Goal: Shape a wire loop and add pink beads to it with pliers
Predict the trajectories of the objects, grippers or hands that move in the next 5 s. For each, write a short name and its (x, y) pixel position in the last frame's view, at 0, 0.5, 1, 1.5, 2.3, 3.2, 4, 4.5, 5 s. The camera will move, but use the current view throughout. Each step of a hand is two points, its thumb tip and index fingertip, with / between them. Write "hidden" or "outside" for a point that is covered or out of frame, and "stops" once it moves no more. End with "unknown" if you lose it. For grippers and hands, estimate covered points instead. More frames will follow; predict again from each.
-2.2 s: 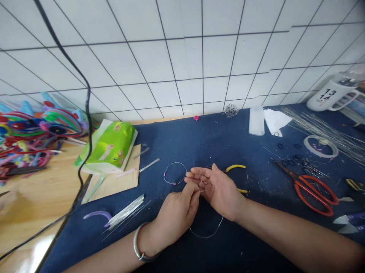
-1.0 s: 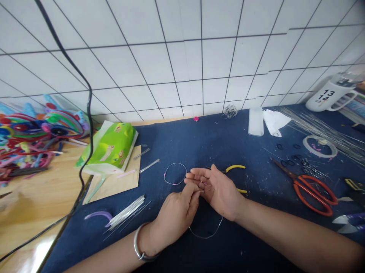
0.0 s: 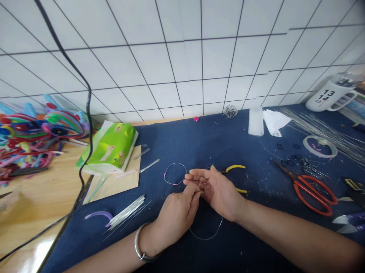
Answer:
handful of small pink beads: (205, 184) (205, 185) (206, 185) (205, 185) (205, 184) (205, 186) (211, 182) stops
right hand: (215, 165)/(195, 172) (214, 166)/(195, 172) (214, 166)/(195, 173) (214, 166)/(195, 173) (214, 167)/(196, 172) (214, 166)/(195, 173) (220, 161)/(202, 165) (218, 163)/(203, 162) (216, 164)/(205, 160)

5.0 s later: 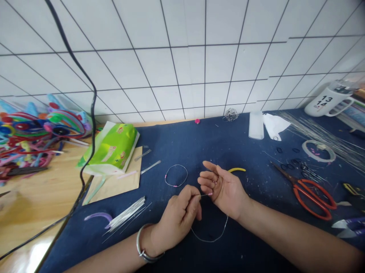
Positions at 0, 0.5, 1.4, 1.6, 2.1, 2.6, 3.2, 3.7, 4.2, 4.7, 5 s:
thin silver wire loop with hooked end: (207, 240) (208, 240) (211, 242) (213, 242) (204, 254) (206, 241) (206, 241) (206, 241) (206, 243) (205, 241) (202, 244)
left hand: (199, 198)/(201, 203) (199, 197)/(200, 204) (195, 196)/(202, 195) (198, 195)/(208, 193) (202, 195)/(204, 206) (205, 199)/(205, 205) (206, 198)/(206, 203) (205, 197)/(205, 204) (205, 198)/(207, 204) (203, 196)/(204, 204) (200, 194)/(201, 205)
right hand: (218, 166)/(206, 163) (211, 180)/(203, 165) (218, 167)/(202, 169) (219, 166)/(202, 169) (220, 165)/(203, 168) (218, 166)/(200, 170) stops

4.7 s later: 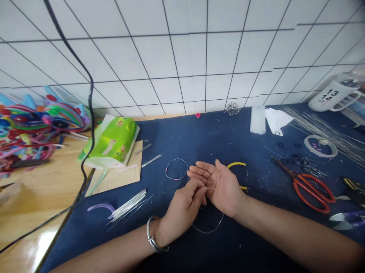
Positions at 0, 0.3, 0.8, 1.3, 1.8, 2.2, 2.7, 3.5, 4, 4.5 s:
thin silver wire loop with hooked end: (205, 231) (202, 234) (193, 258) (183, 253) (183, 251) (184, 250) (184, 251) (173, 262) (181, 257) (183, 256)
left hand: (203, 189)/(204, 196) (201, 187)/(201, 197) (192, 192)/(199, 196) (190, 205)/(195, 207) (190, 204)/(196, 207) (190, 205)/(196, 206) (191, 204)/(196, 208) (183, 196)/(189, 200) (192, 208)/(198, 209) (189, 206)/(194, 207)

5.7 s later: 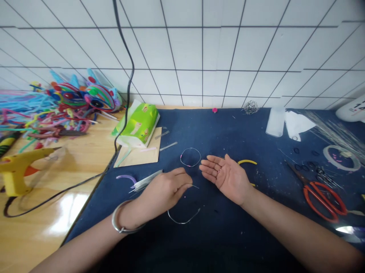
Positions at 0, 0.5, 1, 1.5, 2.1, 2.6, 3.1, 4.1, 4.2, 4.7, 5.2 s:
thin silver wire loop with hooked end: (180, 222) (161, 235) (164, 231) (163, 231) (164, 230) (165, 230) (161, 229) stops
left hand: (189, 184)/(193, 187) (172, 190)/(173, 195) (174, 188)/(177, 192) (174, 188)/(177, 193) (174, 189)/(178, 191) (175, 189)/(177, 192) (172, 188)/(174, 192) stops

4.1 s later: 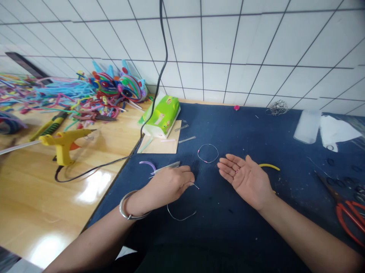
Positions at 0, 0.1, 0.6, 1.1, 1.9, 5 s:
thin silver wire loop with hooked end: (179, 218) (179, 218) (179, 219) (179, 218) (178, 236) (249, 205)
left hand: (193, 181)/(193, 185) (193, 181)/(193, 185) (192, 180)/(192, 184) (193, 181)/(193, 185) (210, 195)/(214, 192) (243, 177)/(245, 182)
right hand: (247, 155)/(230, 156) (247, 155)/(231, 155) (247, 155)/(230, 156) (247, 155)/(230, 155) (248, 156)/(232, 157) outside

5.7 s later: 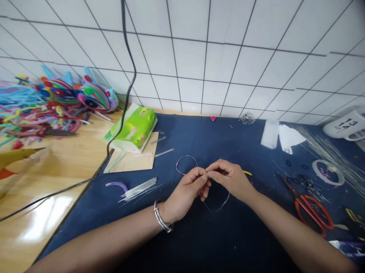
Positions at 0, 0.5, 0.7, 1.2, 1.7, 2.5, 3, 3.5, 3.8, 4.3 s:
thin silver wire loop with hooked end: (217, 199) (226, 187) (227, 184) (227, 181) stops
left hand: (208, 175)/(209, 181) (212, 179)/(216, 185) (212, 179)/(217, 186) (218, 189)/(220, 186) (220, 194)/(221, 189) (220, 193)/(220, 192) stops
right hand: (211, 173)/(207, 171) (220, 166)/(217, 166) (223, 164)/(220, 163) (228, 162)/(225, 160) stops

